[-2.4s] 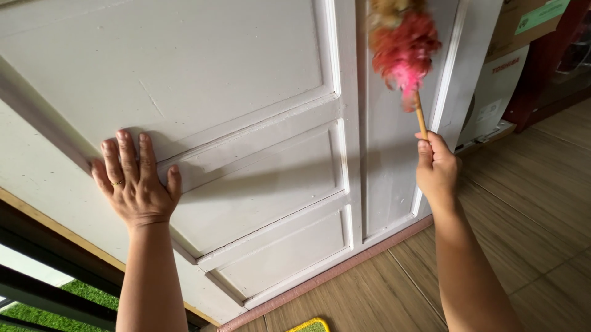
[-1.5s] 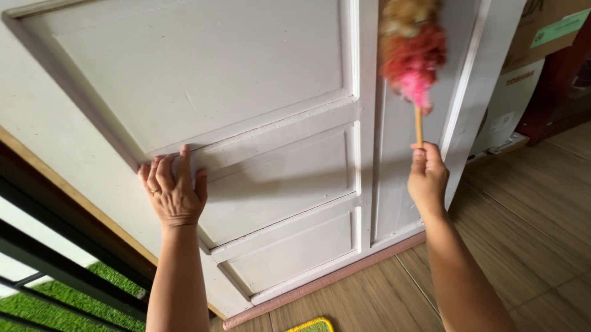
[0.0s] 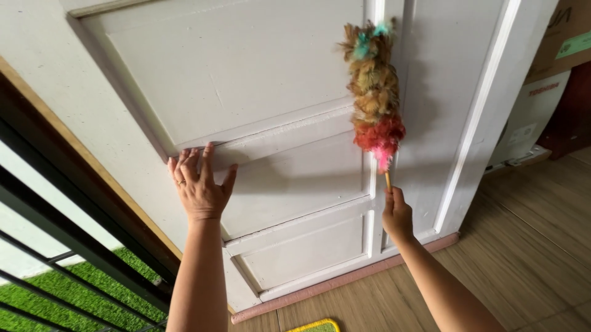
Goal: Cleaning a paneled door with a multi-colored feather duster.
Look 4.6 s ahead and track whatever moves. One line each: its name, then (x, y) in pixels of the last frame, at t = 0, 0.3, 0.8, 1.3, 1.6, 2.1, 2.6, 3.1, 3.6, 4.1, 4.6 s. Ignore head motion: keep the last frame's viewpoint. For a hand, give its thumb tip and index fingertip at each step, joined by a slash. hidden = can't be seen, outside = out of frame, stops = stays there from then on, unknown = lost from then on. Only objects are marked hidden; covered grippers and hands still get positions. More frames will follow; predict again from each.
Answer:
multi-colored feather duster: (378, 123) (382, 70) (383, 93) (375, 81) (299, 101) (362, 78) (341, 93) (374, 136) (378, 73) (387, 127) (350, 76)
right hand: (388, 193)/(385, 189) (392, 168)/(385, 166) (389, 178)/(387, 175) (376, 177)/(370, 172) (349, 183)/(346, 177) (363, 179)/(358, 176) (371, 176)/(367, 170) (375, 208)/(372, 208) (385, 174)/(380, 162) (402, 197)/(400, 190) (371, 177)/(368, 166)

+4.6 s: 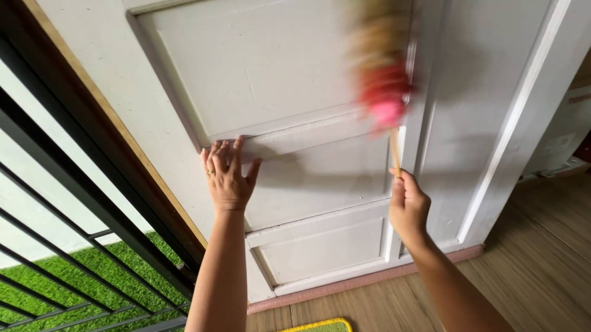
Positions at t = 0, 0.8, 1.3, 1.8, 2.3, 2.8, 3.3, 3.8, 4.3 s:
multi-colored feather duster: (382, 77) (349, 85) (265, 110) (241, 117) (269, 156) (307, 157) (291, 157) (349, 98) (312, 141)
left hand: (260, 157)/(238, 137) (259, 163)/(239, 138) (231, 179)/(212, 151) (238, 179)/(215, 155) (236, 180)/(213, 157) (234, 183)/(209, 159) stops
right hand: (396, 179)/(393, 168) (341, 192)/(340, 179) (318, 201)/(315, 188) (304, 193)/(300, 185) (347, 206)/(341, 199) (393, 185)/(392, 186) (373, 191)/(377, 188) (382, 185)/(379, 182) (386, 184)/(386, 182)

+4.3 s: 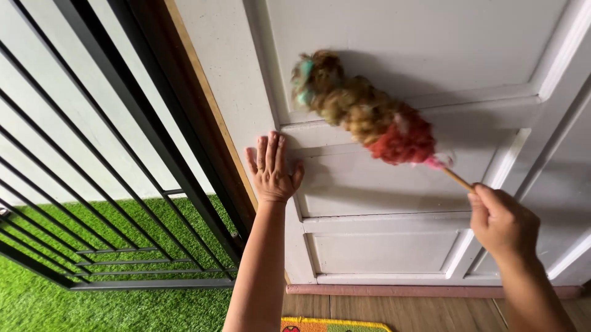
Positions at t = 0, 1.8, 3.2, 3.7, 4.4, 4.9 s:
multi-colored feather duster: (390, 129) (509, 140) outside (582, 156) outside outside
left hand: (298, 160)/(280, 136) (318, 191)/(289, 156) (357, 205)/(323, 167) (356, 211)/(329, 169) stops
right hand: (473, 192)/(473, 190) outside outside outside outside outside

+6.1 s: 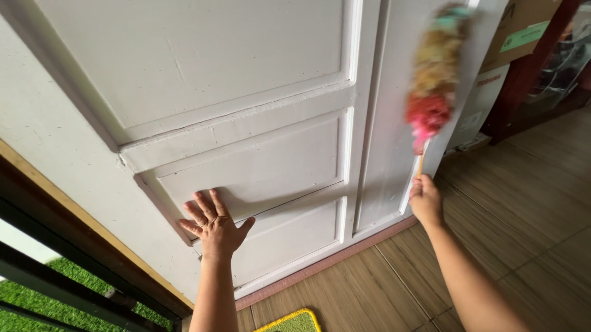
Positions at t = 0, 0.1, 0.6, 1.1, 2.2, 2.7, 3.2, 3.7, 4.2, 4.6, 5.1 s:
multi-colored feather duster: (429, 101) (396, 118) (415, 126) (418, 130) (431, 114) (383, 116) (416, 100) (414, 90) (395, 82) (399, 72) (439, 53)
right hand: (416, 181)/(413, 181) (414, 184)/(412, 183) (411, 191)/(411, 193) (401, 199)/(402, 196) (397, 188)/(396, 186) (392, 183)/(393, 181) (398, 178)/(398, 175) (401, 172)/(401, 169) (406, 164)/(405, 159) (405, 160)/(402, 157) (415, 152)/(411, 148)

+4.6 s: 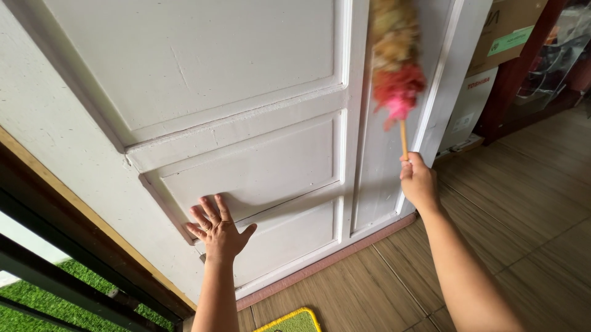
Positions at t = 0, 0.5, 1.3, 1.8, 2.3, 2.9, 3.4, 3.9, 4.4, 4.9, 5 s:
multi-colored feather duster: (398, 76) (437, 57) (437, 23) (400, 51) (417, 41) (406, 41) (386, 83) (387, 71) (405, 162) (396, 98) (415, 94)
left hand: (256, 227)/(215, 196) (257, 227)/(217, 196) (257, 226)/(217, 197) (258, 225)/(218, 196) (258, 228)/(219, 195) (258, 226)/(216, 193) (272, 227)/(245, 186) (272, 228)/(247, 190) stops
right hand: (404, 163)/(401, 159) (415, 155)/(411, 151) (444, 130)/(443, 117) (410, 149)/(408, 140) (380, 156)/(378, 145) (393, 152)/(389, 140) (399, 165)/(397, 162) (405, 155)/(399, 154) (439, 211)/(439, 208) (401, 170)/(400, 163) (395, 173)/(392, 170)

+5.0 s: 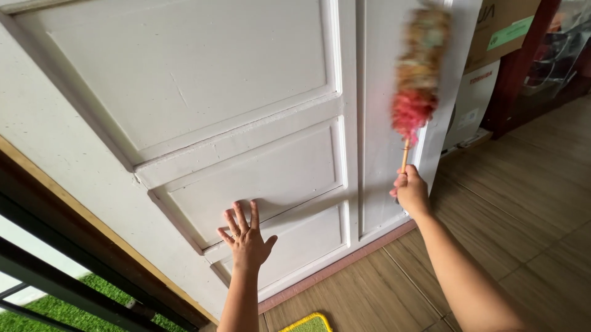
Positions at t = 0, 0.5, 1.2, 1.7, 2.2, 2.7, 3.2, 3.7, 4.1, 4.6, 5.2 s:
multi-colored feather duster: (416, 96) (372, 116) (415, 84) (395, 70) (445, 37) (439, 41) (407, 83) (383, 128) (385, 134) (400, 146) (372, 153)
right hand: (401, 175)/(397, 172) (387, 182)/(385, 179) (392, 167)/(390, 161) (410, 150)/(408, 142) (435, 124)/(433, 121) (428, 131)/(426, 128) (401, 166)/(398, 160) (405, 192)/(401, 185) (404, 196)/(402, 191) (400, 206)/(400, 202) (391, 206)/(391, 204)

